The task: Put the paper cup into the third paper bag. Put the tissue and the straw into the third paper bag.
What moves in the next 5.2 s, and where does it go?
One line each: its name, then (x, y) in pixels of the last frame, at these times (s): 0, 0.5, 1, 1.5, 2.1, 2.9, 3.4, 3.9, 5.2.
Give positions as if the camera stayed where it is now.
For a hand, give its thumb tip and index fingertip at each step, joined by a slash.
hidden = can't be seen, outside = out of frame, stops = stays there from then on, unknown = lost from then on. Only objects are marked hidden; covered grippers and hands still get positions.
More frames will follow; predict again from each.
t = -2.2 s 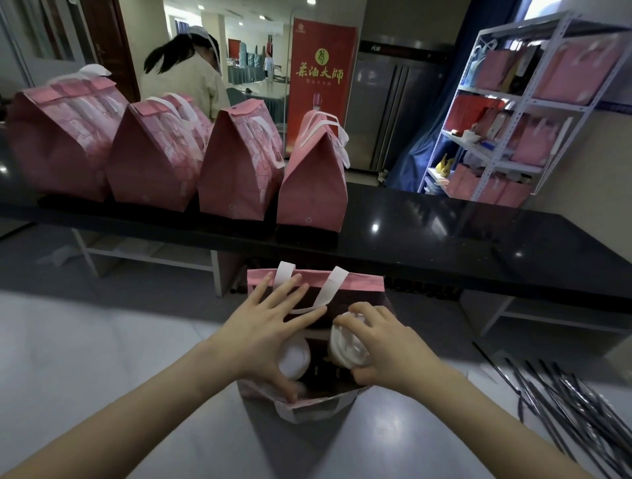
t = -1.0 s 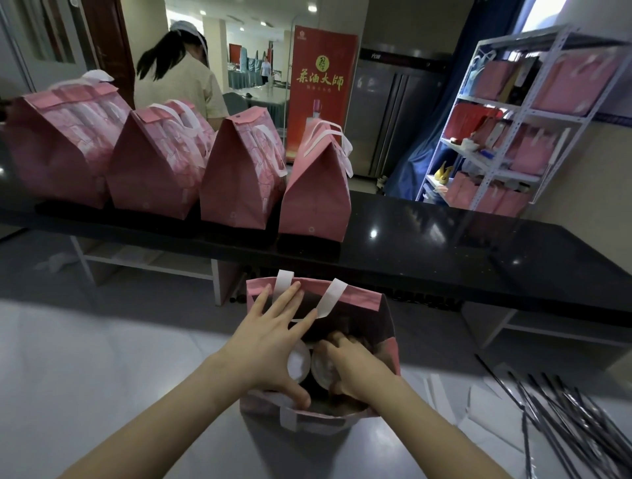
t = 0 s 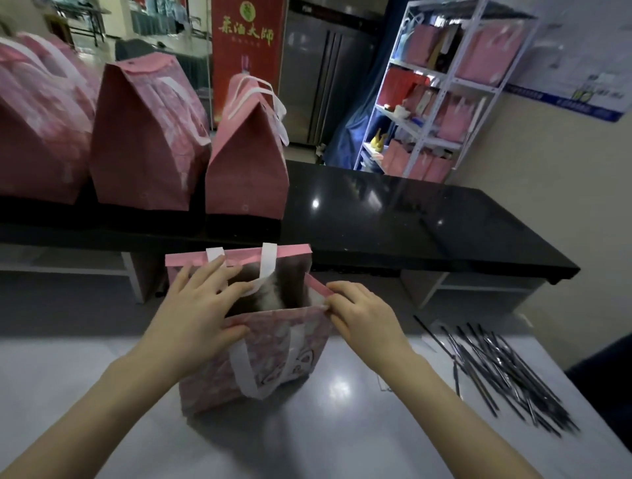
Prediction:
pink bag with white handles: (255, 341) (193, 344) (193, 344) (193, 344) (193, 344) (193, 344) (246, 350) (250, 347) (362, 333)
white tissue: (435, 374) (435, 374) (429, 367) (444, 349) (437, 352) (436, 295) (277, 328) (263, 327) (263, 327)
left hand: (249, 330)/(255, 282) (402, 340)/(407, 324) (424, 371)/(417, 351) (431, 353)/(428, 353) (408, 361)/(411, 331) (389, 290)/(393, 274) (248, 355)/(231, 269) (261, 314)/(239, 259) (466, 378)/(460, 368)
right hand: (328, 314)/(327, 304) (416, 335)/(409, 323) (431, 369)/(426, 349) (444, 359)/(438, 346) (436, 339)/(431, 333) (398, 293)/(393, 285) (271, 305)/(262, 302) (279, 310)/(266, 286) (506, 392)/(502, 388)

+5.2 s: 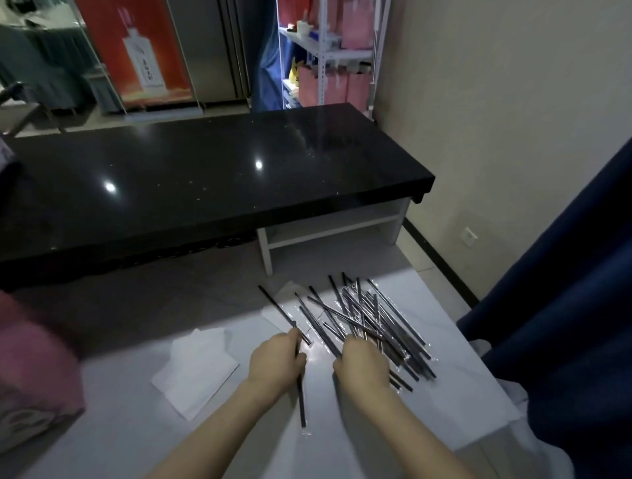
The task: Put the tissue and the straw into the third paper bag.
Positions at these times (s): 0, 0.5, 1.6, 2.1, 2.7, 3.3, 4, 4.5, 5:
pink bag with white handles: (35, 375) (35, 375) outside outside outside outside outside outside outside
wrapped black straws: (324, 334) (310, 324) outside hidden hidden hidden hidden hidden hidden
left hand: (298, 352)/(298, 339) (301, 326)/(299, 295) outside outside outside outside outside outside outside
right hand: (348, 354)/(350, 348) (339, 331)/(334, 326) outside outside outside outside outside outside outside

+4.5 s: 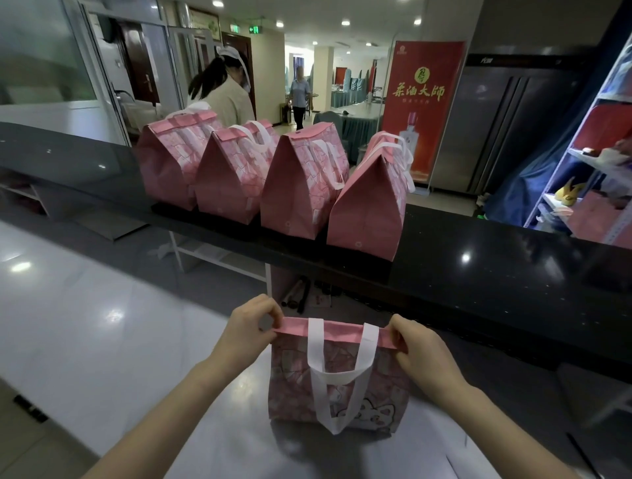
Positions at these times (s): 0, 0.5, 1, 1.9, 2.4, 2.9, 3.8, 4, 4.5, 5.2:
pink bag with white handles: (339, 377) (340, 377) (341, 375) (339, 383) (333, 374) (292, 360) (246, 364) (191, 358) outside outside
left hand: (274, 331)/(280, 327) (290, 331)/(287, 320) (307, 316)/(318, 307) (334, 334)/(328, 324) (280, 332)/(277, 331) (285, 366)/(281, 366) (236, 445)/(199, 387) (169, 442)/(131, 383) outside outside
right hand: (392, 345)/(391, 342) (393, 339)/(388, 328) (379, 313)/(368, 303) (354, 331)/(353, 326) (391, 325)/(385, 323) (298, 450)/(296, 379) (269, 438)/(275, 369) (207, 433)/(215, 361) outside outside

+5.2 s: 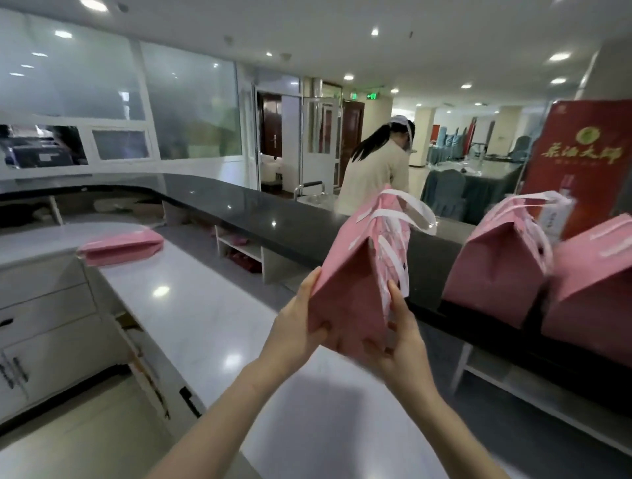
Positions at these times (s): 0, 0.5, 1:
pink bag with white handles: (357, 277) (386, 236) (403, 235)
left hand: (329, 321)/(320, 264) (365, 264)/(359, 224) (375, 262)/(385, 229)
right hand: (367, 341)/(390, 283) (386, 281)/(412, 239) (417, 277)/(433, 239)

